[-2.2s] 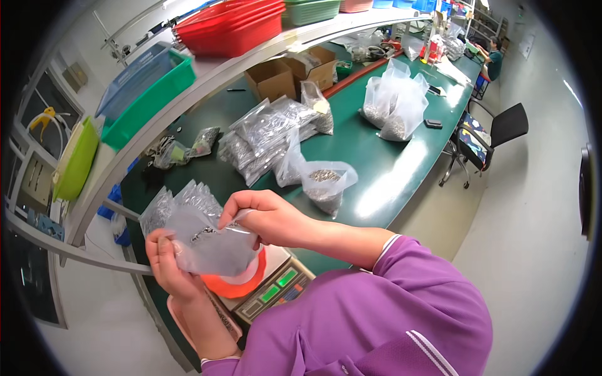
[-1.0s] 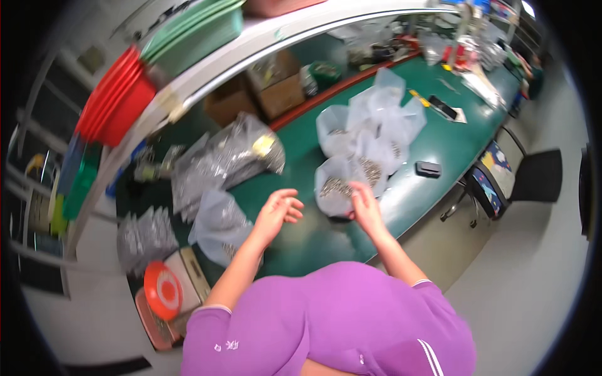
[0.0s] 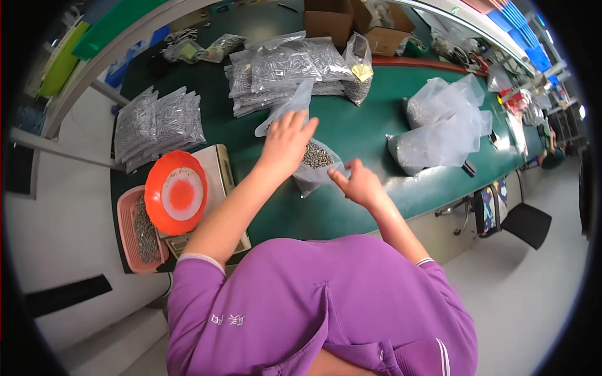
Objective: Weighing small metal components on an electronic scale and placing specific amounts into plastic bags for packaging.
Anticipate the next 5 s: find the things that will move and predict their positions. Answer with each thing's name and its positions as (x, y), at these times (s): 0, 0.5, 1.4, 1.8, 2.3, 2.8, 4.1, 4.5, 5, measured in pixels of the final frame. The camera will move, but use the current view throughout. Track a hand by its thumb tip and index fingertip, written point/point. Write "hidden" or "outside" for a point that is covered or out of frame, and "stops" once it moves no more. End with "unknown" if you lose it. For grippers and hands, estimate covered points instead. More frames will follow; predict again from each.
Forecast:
translucent plastic bag of metal parts: (315, 164) (319, 166) (333, 225) (223, 244) (143, 192) (158, 185) stops
left hand: (300, 145)/(306, 122) (314, 141)/(313, 140) (307, 213)/(311, 209) (174, 219)/(193, 214) (116, 189)/(127, 184) (130, 191)/(138, 175) (152, 246)/(147, 242) (155, 246)/(149, 241) (141, 245)/(135, 234)
right hand: (330, 173)/(347, 168) (320, 190)/(316, 195) (365, 224)/(354, 216) (281, 235)/(250, 222) (152, 165)/(141, 154) (162, 165)/(168, 148) (286, 283)/(283, 277) (262, 274)/(261, 266) (158, 190)/(156, 184)

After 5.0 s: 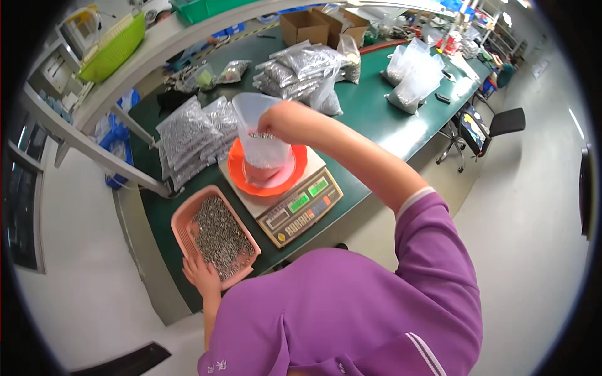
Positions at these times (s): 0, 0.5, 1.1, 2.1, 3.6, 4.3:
right hand: (274, 132)/(266, 132) (268, 145)/(265, 138) (260, 144)/(262, 141) (217, 266)/(216, 262) (273, 130)/(276, 128) (195, 182)/(203, 184)

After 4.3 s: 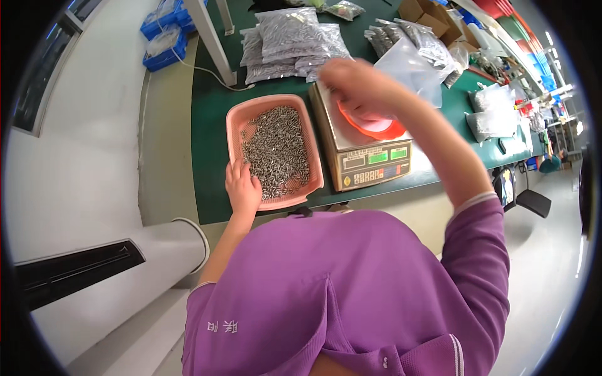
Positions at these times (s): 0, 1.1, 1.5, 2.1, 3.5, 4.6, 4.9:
right hand: (324, 79)/(326, 87) (438, 66)/(428, 66) (382, 95)/(378, 88) (375, 94)/(375, 92) (256, 124)/(263, 127) (384, 89)/(382, 88) (371, 95)/(372, 91)

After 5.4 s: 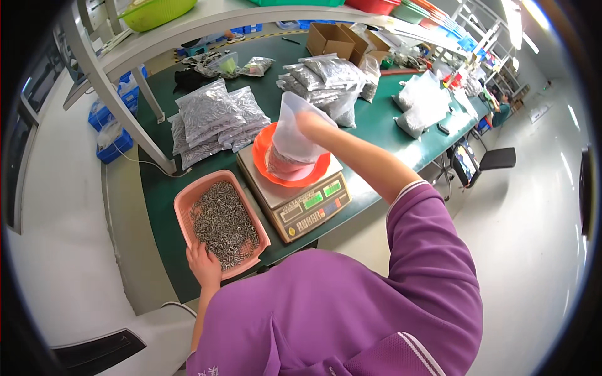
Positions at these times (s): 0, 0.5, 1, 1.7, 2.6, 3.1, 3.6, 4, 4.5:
left hand: (209, 255)/(204, 245) (210, 253)/(205, 244) (210, 253)/(204, 244) (211, 255)/(206, 245) (208, 252)/(199, 241) (207, 253)/(200, 242) (207, 253)/(201, 242) (204, 246)/(211, 238) (202, 242)/(212, 235)
right hand: (292, 129)/(293, 132) (297, 94)/(301, 106) (197, 211)/(206, 214) (242, 253)/(242, 250) (291, 146)/(291, 143) (295, 133)/(297, 132) (242, 151)/(249, 167) (199, 245)/(206, 248) (215, 262)/(211, 255)

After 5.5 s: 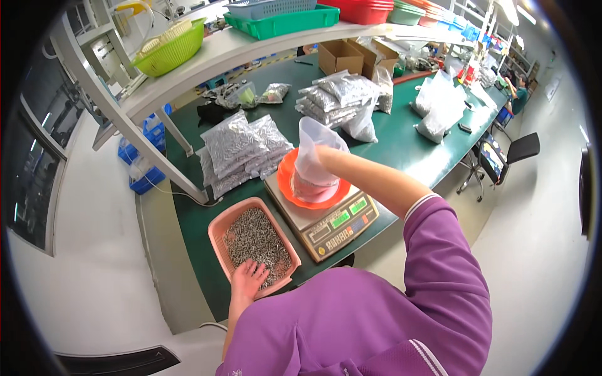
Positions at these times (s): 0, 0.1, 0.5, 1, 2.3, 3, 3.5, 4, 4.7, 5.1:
translucent plastic bag of metal parts: (316, 162) (316, 162) (316, 162) (316, 162) (316, 162) (316, 162) (316, 162) (316, 162) (324, 157) (326, 147)
handful of small metal parts: hidden hidden hidden hidden (262, 226) (251, 263) (251, 253) hidden hidden hidden
left hand: (245, 262)/(252, 260) (245, 263)/(252, 261) (249, 262)/(254, 259) (247, 262)/(252, 260) (238, 222)/(256, 212) (247, 259)/(251, 252) (245, 252)/(250, 243) (230, 245)/(230, 246) (305, 160)/(287, 159) (283, 155)/(284, 150)
right hand: (321, 169)/(318, 167) (321, 166)/(319, 164) (322, 159)/(323, 157) (318, 167)/(319, 166) (272, 211)/(257, 208) (330, 263)/(323, 262) (337, 260)/(330, 258) (354, 233)/(349, 231) (319, 141)/(318, 130) (326, 134)/(312, 135)

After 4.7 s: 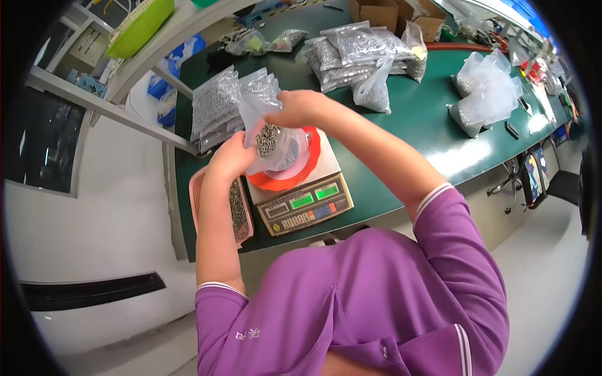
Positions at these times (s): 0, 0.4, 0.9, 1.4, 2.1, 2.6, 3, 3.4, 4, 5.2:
translucent plastic bag of metal parts: (273, 139) (267, 133) (392, 85) (457, 79) (479, 104) stops
translucent plastic bag of metal parts: (373, 91) (373, 91) (373, 91) (373, 91) (373, 91) (372, 93) (376, 89) (368, 91) (425, 141) (273, 136)
left hand: (256, 139)/(245, 132) (229, 133)/(235, 125) (320, 68)/(323, 63) (440, 81)/(441, 80) (406, 115)/(408, 118) (360, 130)/(363, 131) (370, 82)/(357, 73) (361, 79)/(359, 79) (405, 127)/(407, 130) (240, 130)/(246, 129)
right hand: (270, 119)/(285, 99) (280, 111)/(264, 111) (419, 77)/(400, 63) (464, 72)/(455, 65) (452, 60)/(446, 52) (387, 84)/(380, 75) (390, 93)/(383, 94) (383, 105)/(388, 101) (437, 126)/(452, 134) (286, 121)/(293, 112)

